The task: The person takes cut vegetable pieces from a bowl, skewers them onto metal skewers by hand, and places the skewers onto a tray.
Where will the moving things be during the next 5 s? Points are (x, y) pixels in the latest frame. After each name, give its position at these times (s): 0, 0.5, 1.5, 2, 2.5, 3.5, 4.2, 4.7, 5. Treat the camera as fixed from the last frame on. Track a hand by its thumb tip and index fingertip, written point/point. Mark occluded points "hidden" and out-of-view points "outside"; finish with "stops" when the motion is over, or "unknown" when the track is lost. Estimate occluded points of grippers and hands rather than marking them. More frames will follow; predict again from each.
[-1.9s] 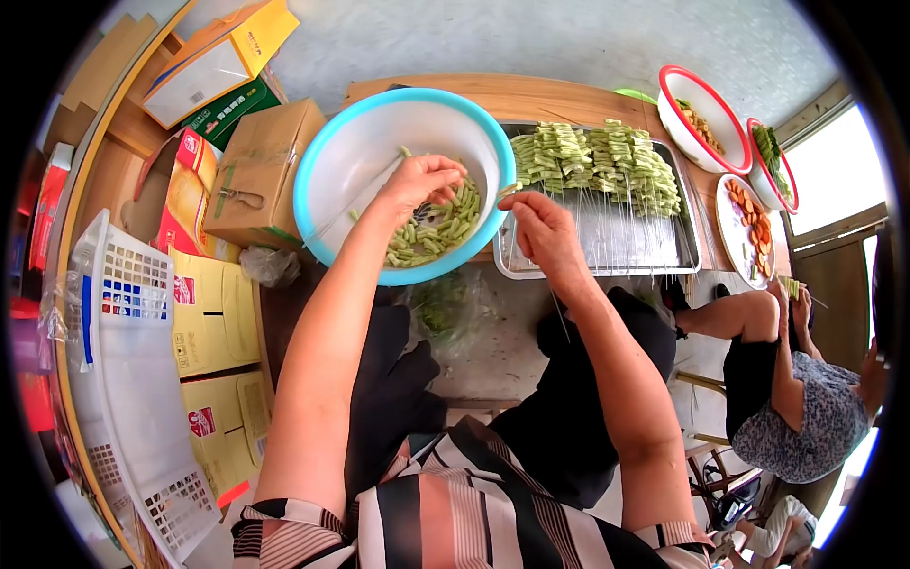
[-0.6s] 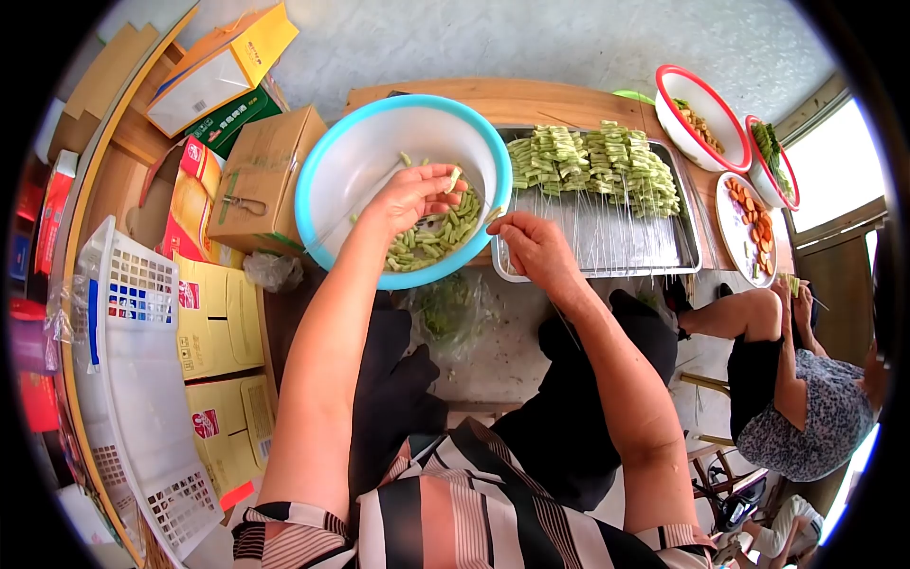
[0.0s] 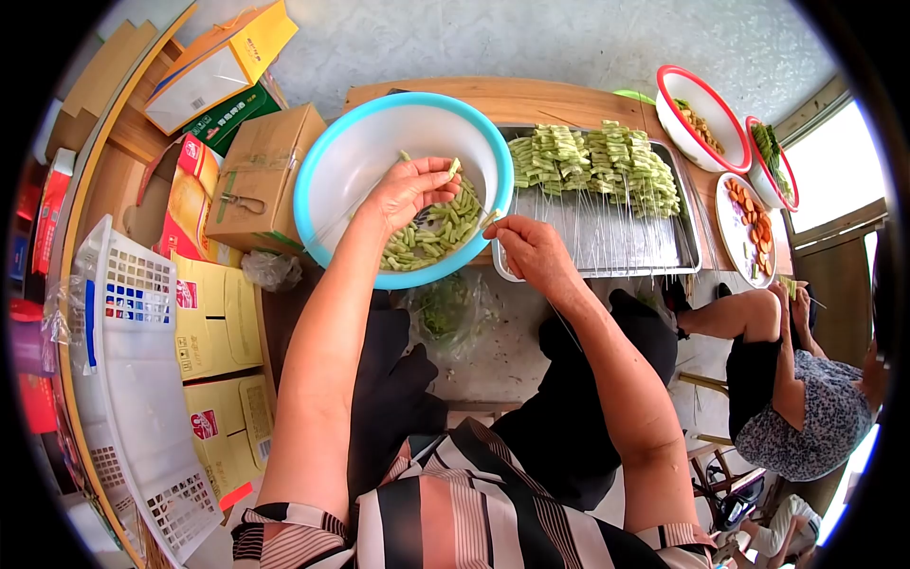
thin metal skewer: (523, 262) (523, 264) (521, 264) (524, 252) (532, 242) (533, 253) (519, 258) stops
pale green vegetable piece: (454, 168) (453, 169) (460, 173) (498, 197) (507, 188) (502, 196) (484, 207) stops
pale green vegetable piece: hidden hidden hidden hidden hidden (457, 188) (449, 162) stops
left hand: (446, 173)/(456, 168) (447, 174)/(454, 167) (452, 182)/(464, 169) (486, 202)/(504, 190) (435, 207)/(438, 208) (451, 195)/(450, 191) (441, 161)/(450, 163) stops
right hand: (503, 230)/(491, 238) (503, 230)/(491, 238) (503, 232)/(490, 238) (505, 222)/(494, 229) (522, 212)/(508, 218) (516, 220)/(504, 228) (501, 231)/(490, 237) unknown

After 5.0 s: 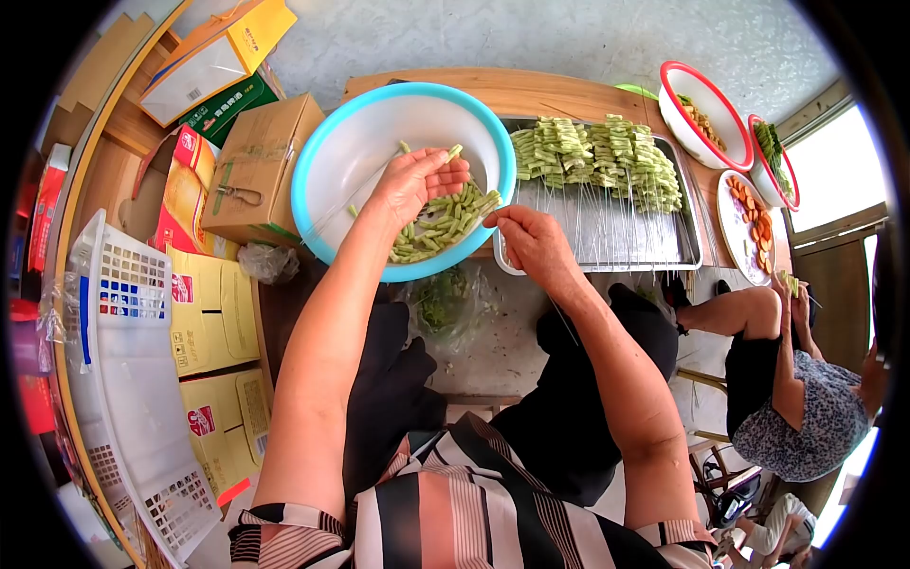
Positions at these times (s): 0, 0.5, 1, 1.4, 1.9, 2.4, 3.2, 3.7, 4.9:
thin metal skewer: (522, 253) (523, 252) (522, 254) (519, 249) (527, 236) (530, 237) (527, 240) (526, 242) (518, 249)
pale green vegetable piece: (488, 198) (489, 199) (487, 199) (485, 192) (504, 180) (507, 182) (502, 188) (499, 190) hidden
pale green vegetable piece: (454, 152) (455, 152) (453, 154) (477, 178) (498, 173) (501, 175) (496, 183) (493, 183) hidden
left hand: (443, 152)/(453, 155) (444, 152)/(454, 156) (443, 155)/(455, 157) (469, 177)/(476, 179) (450, 194)/(449, 195) (439, 234)/(442, 222) (429, 217)/(437, 210) (430, 231)/(441, 221) (442, 157)/(444, 158)
right hand: (504, 222)/(491, 230) (503, 221)/(490, 228) (503, 223)/(489, 228) (502, 216)/(488, 222) (518, 205)/(504, 211) (520, 209)/(507, 214) (516, 216)/(504, 222) (516, 218)/(503, 225) (501, 220)/(490, 226)

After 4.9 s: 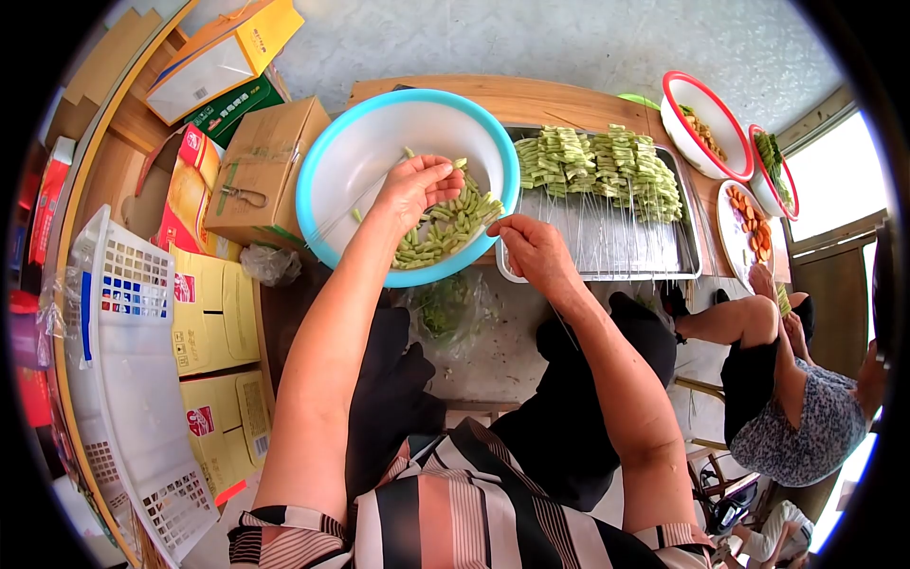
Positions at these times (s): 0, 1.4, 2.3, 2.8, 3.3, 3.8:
thin metal skewer: (522, 257) (525, 255) (531, 241) stops
pale green vegetable piece: (458, 164) (467, 165) (500, 172) stops
left hand: (448, 165)/(449, 165) (457, 167)/(459, 167) (436, 194)/(428, 197) (431, 214)/(437, 210) (408, 216)/(417, 213) (437, 240)/(445, 226)
right hand: (506, 228)/(494, 234) (508, 228)/(497, 233) (521, 213)/(507, 217) stops

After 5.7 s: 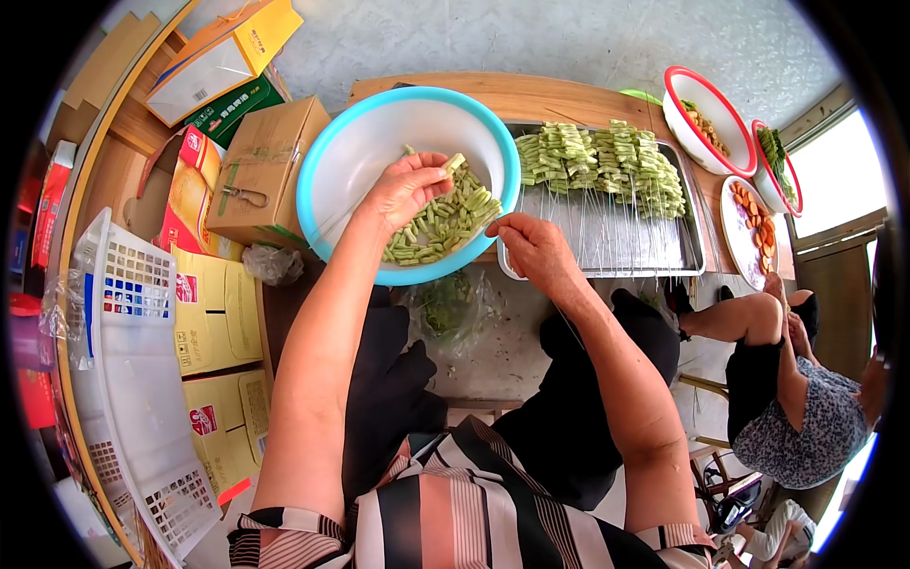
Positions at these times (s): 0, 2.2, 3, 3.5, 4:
pale green vegetable piece: (451, 165) (456, 160) (455, 158) (459, 160) (482, 176)
left hand: (442, 171)/(445, 161) (446, 165)/(445, 158) (446, 161)/(443, 155) (449, 166)/(448, 161) (469, 180)/(468, 174)

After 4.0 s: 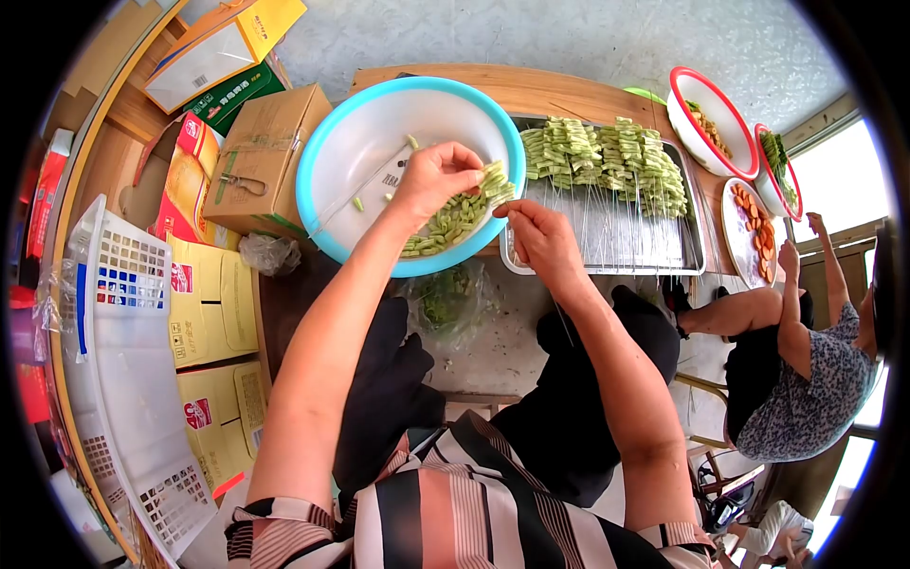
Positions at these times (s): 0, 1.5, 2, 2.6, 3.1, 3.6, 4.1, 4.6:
pale green vegetable piece: (489, 168) (504, 157) (503, 161) hidden hidden hidden hidden hidden
left hand: (476, 171)/(475, 165) (422, 218)/(429, 214) (419, 221)/(428, 221) (444, 161)/(452, 158) stops
right hand: (513, 213)/(497, 217) (531, 210)/(516, 214) (528, 214)/(516, 219) (516, 220)/(505, 225) stops

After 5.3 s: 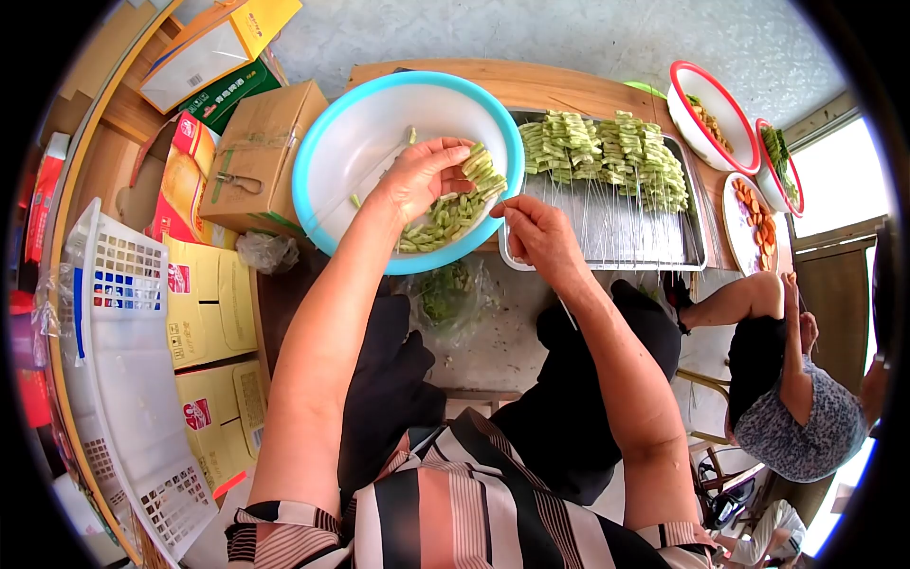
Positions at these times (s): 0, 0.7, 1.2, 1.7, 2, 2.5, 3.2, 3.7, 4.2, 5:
thin metal skewer: (519, 236) (520, 229) (519, 225) (518, 226) (519, 227) (549, 217) (552, 222) (551, 224) (547, 225) (531, 241)
pale green vegetable piece: (471, 151) (472, 148) (471, 142) (468, 143) (479, 152) (514, 133) (516, 137) (515, 139) (511, 142) (482, 165)
left hand: (466, 150)/(475, 148) (482, 159)/(487, 154) (495, 172)/(498, 165) (480, 150)/(489, 152) (470, 142)/(482, 149) (459, 227)/(467, 207) (433, 216)/(438, 215) (422, 188)/(427, 185) (450, 203)/(455, 193) (448, 140)/(463, 146)
right hand: (508, 213)/(496, 220) (510, 206)/(500, 215) (508, 200)/(498, 209) (506, 200)/(496, 210) (508, 202)/(498, 211) (541, 188)/(524, 192) (543, 194)/(528, 198) (542, 196)/(528, 202) (539, 199)/(525, 206) (519, 214)/(510, 220)

